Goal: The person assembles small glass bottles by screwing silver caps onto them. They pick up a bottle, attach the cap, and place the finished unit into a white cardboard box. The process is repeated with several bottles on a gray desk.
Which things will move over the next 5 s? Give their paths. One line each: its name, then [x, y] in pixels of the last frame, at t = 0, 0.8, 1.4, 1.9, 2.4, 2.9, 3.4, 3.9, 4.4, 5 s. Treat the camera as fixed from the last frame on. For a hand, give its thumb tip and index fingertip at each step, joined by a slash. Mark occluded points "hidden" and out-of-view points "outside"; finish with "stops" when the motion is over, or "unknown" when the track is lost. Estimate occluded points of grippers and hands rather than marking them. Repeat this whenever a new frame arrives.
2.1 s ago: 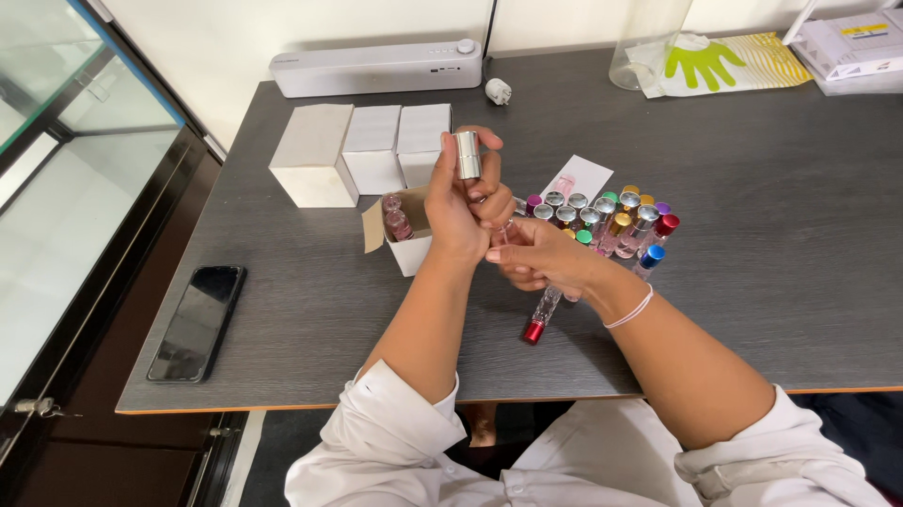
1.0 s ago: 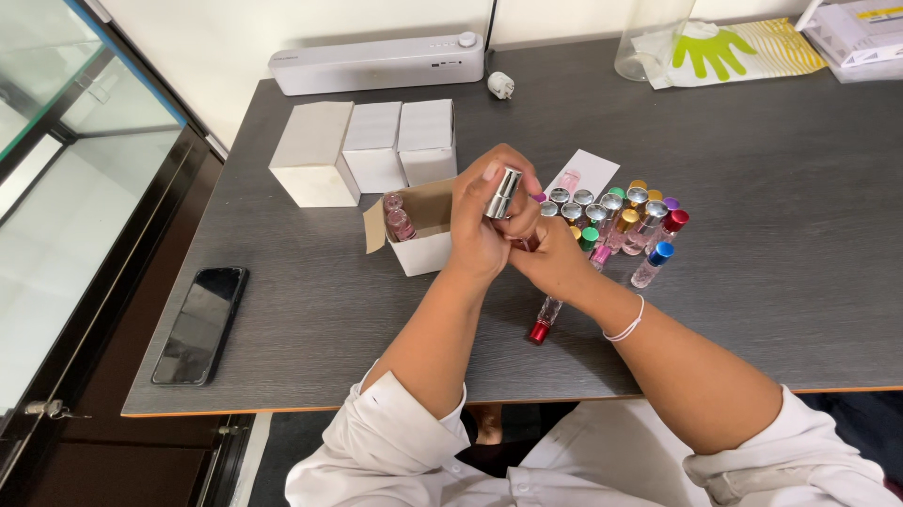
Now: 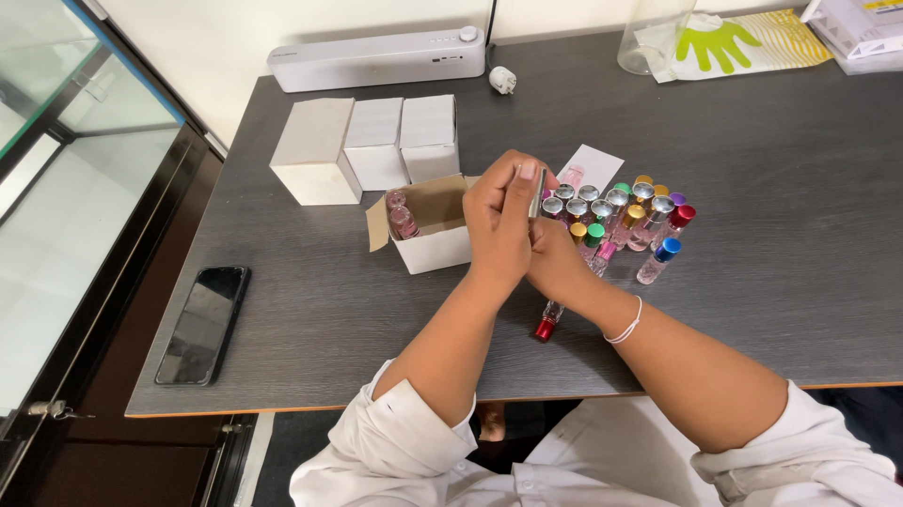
clear pinkish glass bottle with silver spray pump: [529, 238] [526, 237] [548, 216] [544, 206] [562, 218] [535, 201] [539, 201] [530, 192] [548, 168] [585, 149]
shiny silver cap: [538, 193] [515, 198] [524, 203] [512, 191] [502, 180] [492, 170] [498, 169] [495, 178] [503, 174] [527, 201]
left hand: [528, 157]/[557, 187] [511, 168]/[547, 195] [511, 171]/[520, 200] [557, 169]/[531, 212] [569, 180]/[546, 222] [511, 142]/[506, 175] [525, 145]/[528, 180] [532, 144]/[518, 184] [545, 144]/[551, 149] [516, 138]/[543, 159]
right hand: [504, 245]/[511, 255] [498, 249]/[504, 261] [519, 221]/[527, 234] [530, 217]/[542, 223] [533, 257]/[550, 272] [528, 217]/[541, 178] [541, 207]/[528, 218] [544, 193]/[513, 203] [554, 187]/[538, 184] [593, 161]/[568, 146]

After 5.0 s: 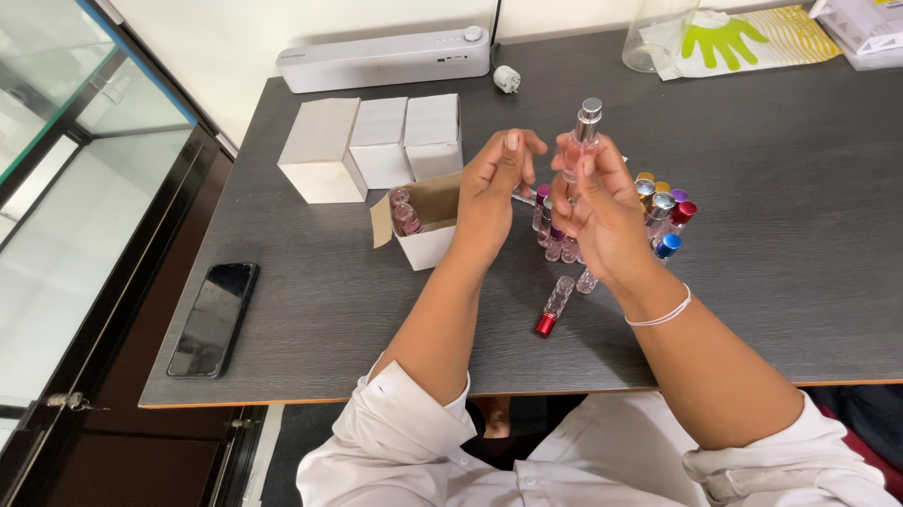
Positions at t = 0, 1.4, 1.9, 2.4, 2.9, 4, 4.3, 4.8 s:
clear pinkish glass bottle with silver spray pump: [580, 145] [565, 171] [529, 167] [549, 152] [549, 165] [546, 149] [543, 151] [548, 156]
shiny silver cap: [523, 196] [535, 215] [502, 220] [506, 221] stops
left hand: [512, 135]/[539, 155] [536, 169]/[571, 181] [499, 139]/[516, 208] [551, 169]/[554, 182] [527, 142]/[556, 196] [525, 142]/[545, 173] [535, 148]/[545, 187] [558, 182]/[532, 173]
right hand: [587, 156]/[564, 142] [571, 196]/[568, 136] [554, 136]/[527, 146] [575, 107]/[548, 133] [586, 116]/[561, 136] [578, 127]/[554, 125] [574, 128]/[552, 130] [581, 123]/[557, 127]

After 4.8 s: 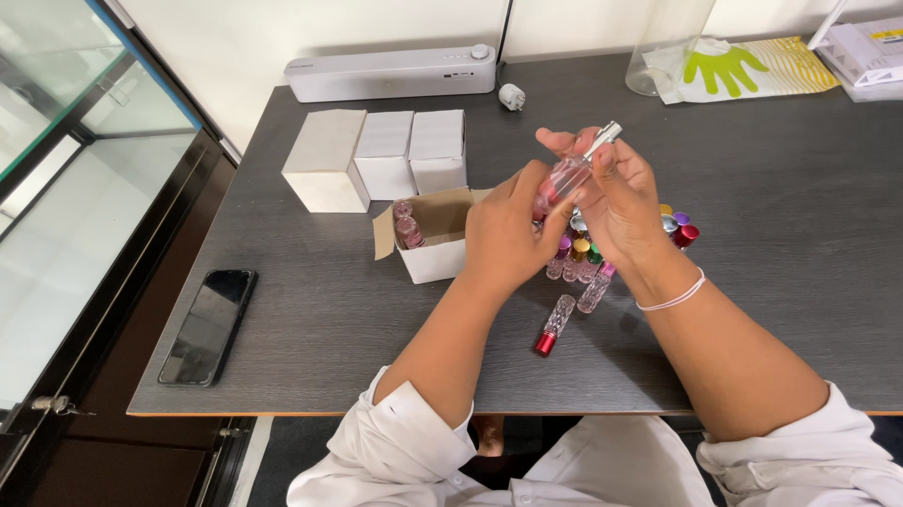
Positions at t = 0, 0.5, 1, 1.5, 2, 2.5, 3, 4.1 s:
shiny silver cap: [526, 232] [526, 231] [525, 211] [524, 231] [526, 234] [528, 237] [532, 214] [527, 210]
left hand: [577, 201]/[551, 191] [544, 159]/[568, 203] [569, 182]/[551, 154] [543, 161]/[569, 201] [569, 182]/[543, 161] [539, 157]/[574, 212] [568, 187]/[550, 163] [569, 188]/[540, 175]

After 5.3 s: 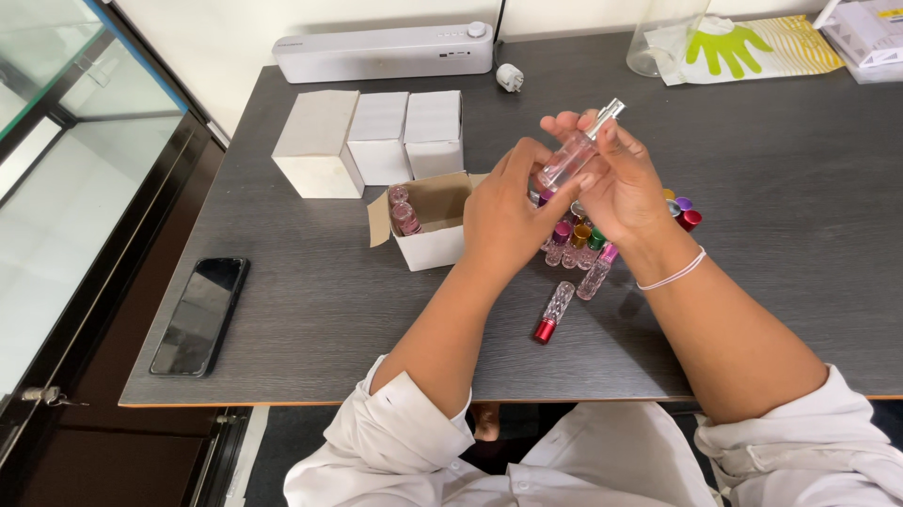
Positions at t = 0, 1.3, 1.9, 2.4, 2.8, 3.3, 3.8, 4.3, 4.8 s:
shiny silver cap: hidden [524, 224] [523, 198] [523, 219] [535, 222] [521, 195] [525, 223] [531, 220] [526, 196]
left hand: [586, 182]/[549, 169] [514, 134]/[567, 207] [571, 169]/[562, 176] [528, 136]/[581, 180] [554, 153]/[580, 195] [568, 165]/[559, 166] [531, 139]/[574, 201] [552, 155]/[578, 183] [562, 166]/[541, 143]

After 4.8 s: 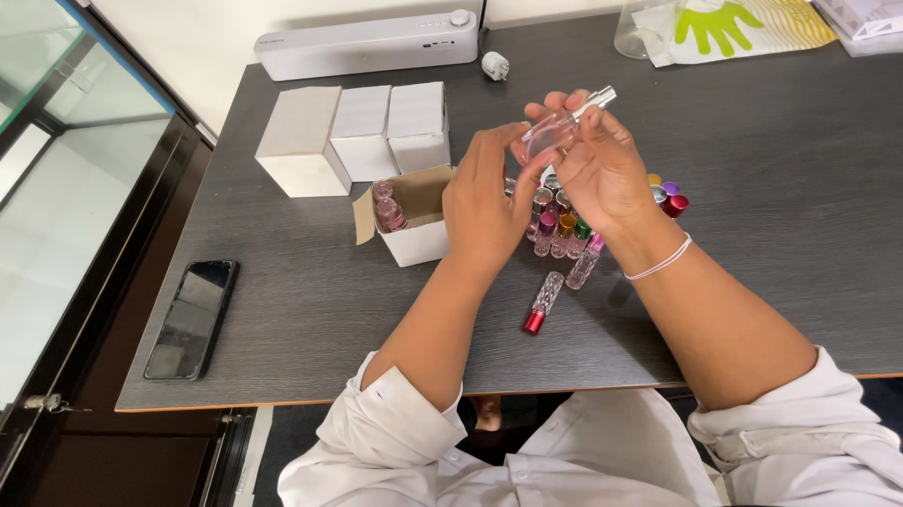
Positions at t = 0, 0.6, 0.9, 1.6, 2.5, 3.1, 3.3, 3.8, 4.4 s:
clear pinkish glass bottle with silver spray pump: [552, 135] [557, 152] [551, 146] [540, 149] [544, 224] [545, 228] [545, 228] [546, 227] [416, 219]
shiny silver cap: [509, 186] [521, 213] [513, 189] hidden [459, 199] [522, 223] [527, 222] [539, 219] [457, 232]
left hand: [545, 155]/[523, 131] [536, 144]/[568, 180] [561, 161]/[554, 157] [560, 162]/[536, 143] [364, 142]/[449, 153] [523, 152]/[565, 173] [543, 168]/[586, 177] [493, 164]/[498, 134] [386, 207]/[403, 208]
right hand: [588, 114]/[573, 111] [590, 114]/[564, 121] [588, 114]/[562, 115] [562, 135]/[518, 121] [514, 230]/[526, 212] [553, 199]/[533, 236] [535, 222]/[533, 271] [540, 222]/[538, 188] [487, 259]/[479, 203]

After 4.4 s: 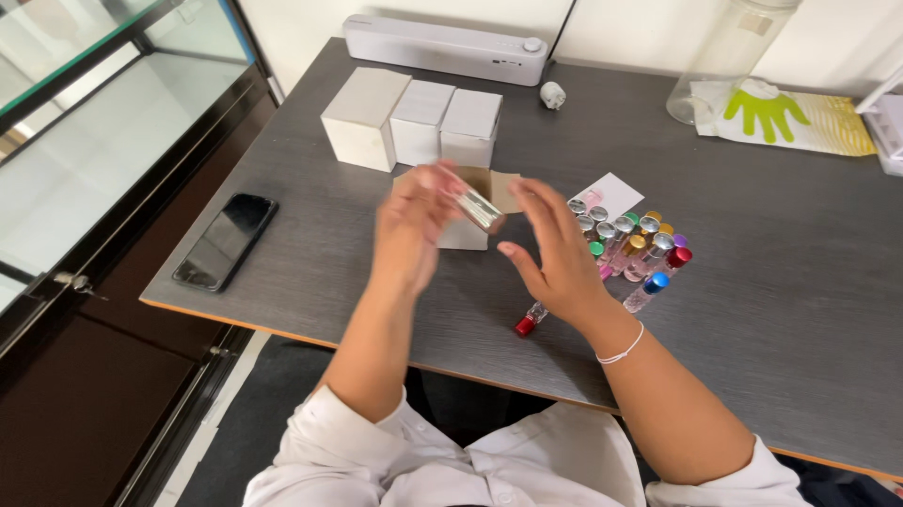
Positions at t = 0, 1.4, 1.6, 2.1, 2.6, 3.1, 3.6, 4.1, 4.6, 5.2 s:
clear pinkish glass bottle with silver spray pump: [451, 189] [421, 202] [429, 202] [429, 202] [429, 201] [424, 206] [423, 206] [423, 206] hidden hidden
left hand: [427, 175]/[442, 179] [416, 208]/[427, 192] [409, 205]/[426, 192] [378, 220]/[373, 185] [415, 247]/[381, 193] [421, 258]/[395, 201] [425, 260]/[397, 202] [420, 256]/[385, 203] [398, 262]/[371, 201] [396, 258]/[370, 200]
right hand: [501, 242]/[507, 192] [471, 273]/[460, 252] [472, 272]/[460, 254] [484, 238]/[462, 225] [413, 158]/[448, 205] [373, 153]/[430, 191] [366, 158]/[423, 194] [388, 141]/[432, 195] [584, 146]/[593, 148] [581, 192]/[568, 198]

